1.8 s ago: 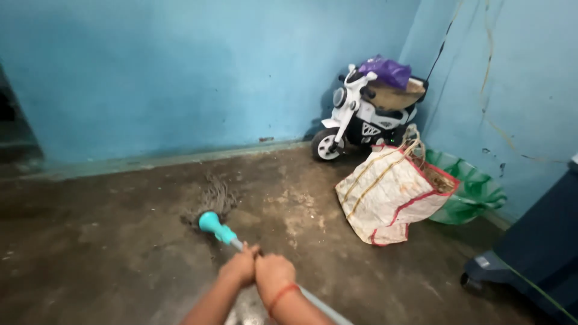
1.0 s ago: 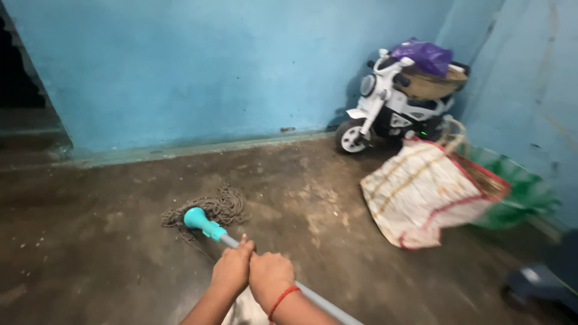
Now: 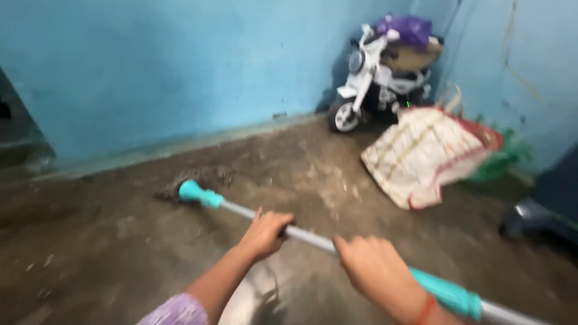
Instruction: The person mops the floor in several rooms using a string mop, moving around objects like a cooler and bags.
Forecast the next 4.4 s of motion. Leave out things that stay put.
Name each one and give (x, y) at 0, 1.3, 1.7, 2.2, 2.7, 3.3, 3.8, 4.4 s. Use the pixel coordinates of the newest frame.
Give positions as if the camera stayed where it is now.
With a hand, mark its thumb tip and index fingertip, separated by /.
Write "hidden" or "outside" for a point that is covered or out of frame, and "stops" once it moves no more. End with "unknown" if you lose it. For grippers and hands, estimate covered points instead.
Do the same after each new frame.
string mop with grey and turquoise handle: (309, 237) (247, 233) (319, 264) (282, 284) (253, 252) (337, 265) (323, 282) (253, 247)
left hand: (283, 238)/(288, 231) (228, 229)/(227, 225) (280, 252)/(275, 246) (249, 254)/(244, 252) (221, 227)/(215, 225) (325, 257)/(327, 249) (269, 246)/(263, 240) (228, 220)/(223, 215)
right hand: (348, 264)/(344, 251) (243, 286)/(242, 282) (289, 268)/(293, 250) (247, 266)/(247, 282) (219, 231)/(218, 244) (411, 269)/(392, 299) (290, 262)/(291, 282) (222, 229)/(223, 241)

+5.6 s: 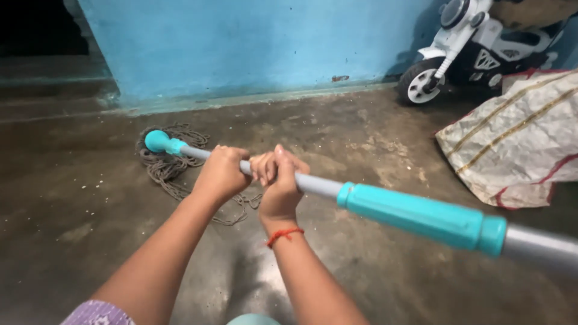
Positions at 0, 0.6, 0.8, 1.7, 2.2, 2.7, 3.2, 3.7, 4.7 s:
string mop with grey and turquoise handle: (316, 185) (332, 255) (389, 267) (234, 205) (450, 312) (350, 273) (204, 208) (359, 270) (402, 188)
left hand: (251, 170)/(249, 165) (283, 238)/(284, 229) (292, 222)/(292, 229) (181, 174)/(181, 169) (305, 247)/(301, 242) (248, 211)/(245, 222) (160, 178)/(155, 183) (272, 231)/(268, 221) (318, 164)/(317, 163)
right hand: (282, 149)/(274, 177) (267, 300)/(272, 306) outside/(294, 295) (170, 192)/(169, 186) (330, 290)/(316, 266) (255, 259)/(251, 238) (155, 212)/(151, 199) (275, 250)/(272, 248) (317, 182)/(316, 180)

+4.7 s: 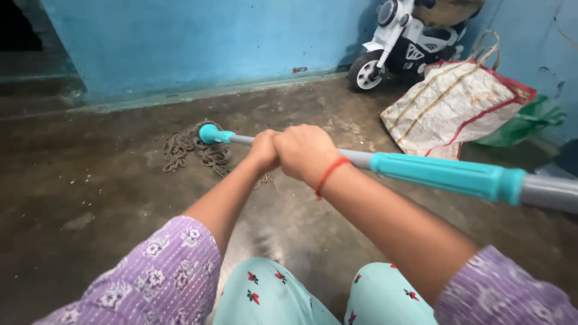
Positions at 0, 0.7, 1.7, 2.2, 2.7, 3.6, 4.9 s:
string mop with grey and turquoise handle: (357, 159) (366, 161) (339, 158) (404, 188) (424, 202) (389, 184) (302, 142)
left hand: (289, 148)/(288, 148) (286, 156)/(285, 155) (278, 144)/(274, 137) (312, 169)/(312, 158) (422, 207)/(411, 194) (314, 153)/(319, 142) (236, 145)/(234, 136)
right hand: (293, 158)/(291, 158) (298, 163)/(295, 161) (277, 140)/(279, 142) (325, 173)/(330, 175) (450, 216)/(454, 221) (334, 155)/(332, 156) (229, 132)/(230, 133)

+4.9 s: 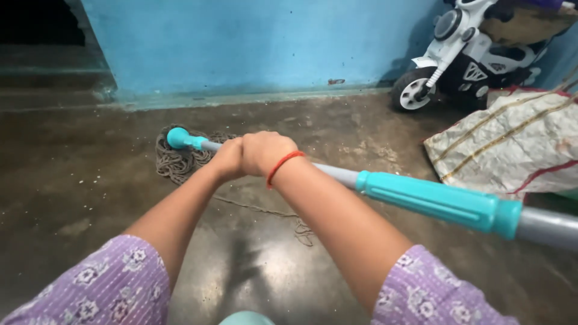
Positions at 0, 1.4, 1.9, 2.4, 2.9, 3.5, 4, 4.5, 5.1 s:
string mop with grey and turquoise handle: (334, 174) (267, 199) (239, 218) (289, 258) (283, 207) (327, 141) (338, 143) (377, 191) (261, 168)
left hand: (259, 166)/(259, 155) (179, 189)/(179, 181) (163, 206)/(164, 199) (174, 258)/(180, 247) (190, 218)/(196, 201) (226, 168)/(233, 161) (235, 168)/(229, 160) (268, 216)/(258, 205) (143, 199)/(138, 199)
right hand: (251, 157)/(253, 157) (163, 191)/(166, 190) (142, 208)/(142, 205) (174, 271)/(174, 267) (178, 218)/(185, 218) (239, 157)/(248, 157) (242, 153)/(246, 154) (286, 212)/(288, 209) (152, 199)/(149, 197)

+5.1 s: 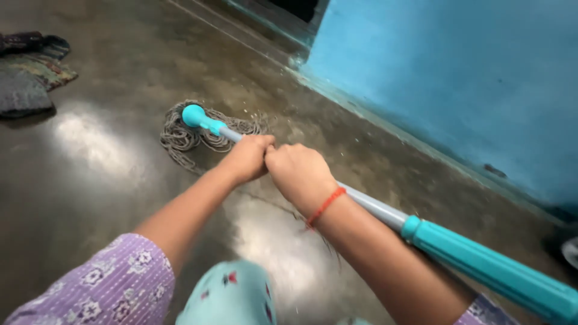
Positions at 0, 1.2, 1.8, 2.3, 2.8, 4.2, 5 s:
string mop with grey and turquoise handle: (366, 202) (420, 293) (248, 113) (265, 165) (379, 257) (368, 226) (311, 153)
left hand: (272, 156)/(269, 154) (283, 230)/(283, 215) (175, 103)/(174, 97) (183, 136)/(183, 133) (241, 209)/(244, 203) (251, 194)/(251, 188) (241, 115)/(239, 111)
right hand: (281, 164)/(279, 161) (306, 249)/(297, 238) (170, 105)/(169, 101) (187, 149)/(187, 149) (268, 232)/(266, 232) (275, 212)/(273, 213) (248, 125)/(247, 124)

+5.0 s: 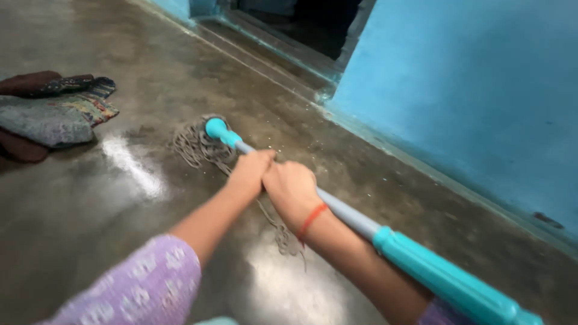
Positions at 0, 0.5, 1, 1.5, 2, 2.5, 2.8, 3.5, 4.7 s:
string mop with grey and turquoise handle: (344, 212) (295, 133) (291, 154) (391, 297) outside outside outside hidden outside
left hand: (270, 166)/(269, 161) (244, 115)/(242, 109) (239, 109)/(239, 126) (330, 224)/(330, 223) outside outside outside outside outside
right hand: (278, 181)/(277, 179) (247, 109)/(246, 110) (248, 124)/(247, 122) (332, 235)/(332, 235) outside outside outside outside outside

